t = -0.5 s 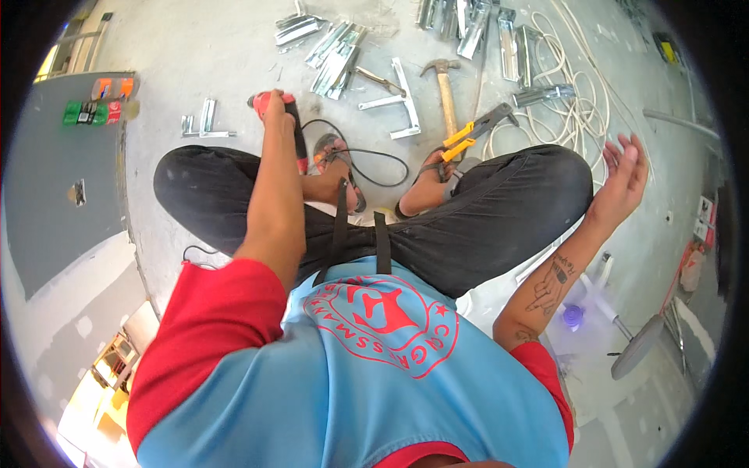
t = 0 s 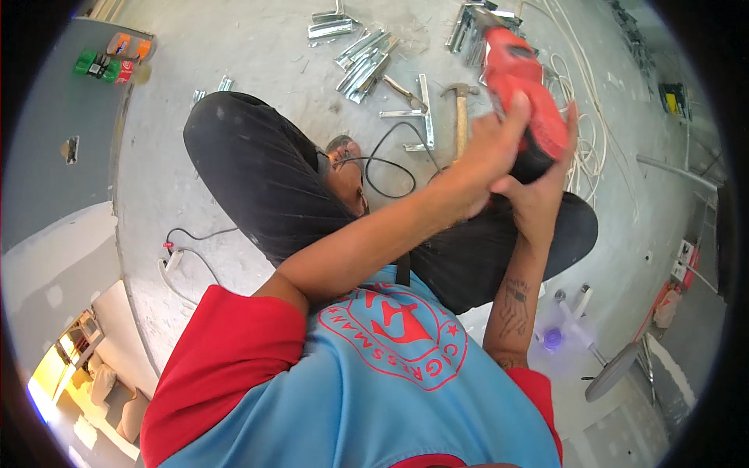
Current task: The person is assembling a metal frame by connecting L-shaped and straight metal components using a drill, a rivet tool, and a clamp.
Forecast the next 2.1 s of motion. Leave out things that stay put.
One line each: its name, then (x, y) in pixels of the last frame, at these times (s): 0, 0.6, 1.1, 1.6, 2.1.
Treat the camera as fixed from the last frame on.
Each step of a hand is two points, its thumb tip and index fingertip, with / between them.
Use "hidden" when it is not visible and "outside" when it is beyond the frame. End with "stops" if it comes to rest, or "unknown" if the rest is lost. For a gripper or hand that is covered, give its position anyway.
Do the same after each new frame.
red corded electric drill: (522, 99) (555, 167) (551, 145) (484, 121) (474, 120)
left hand: (513, 98)/(524, 121) (409, 114)/(400, 110) (398, 114)/(400, 115) (416, 124)/(419, 115) (418, 125)/(420, 117)
right hand: (482, 177)/(554, 106) (582, 201)/(570, 172) (559, 155)/(557, 152) (480, 126)/(491, 119) (469, 127)/(482, 119)

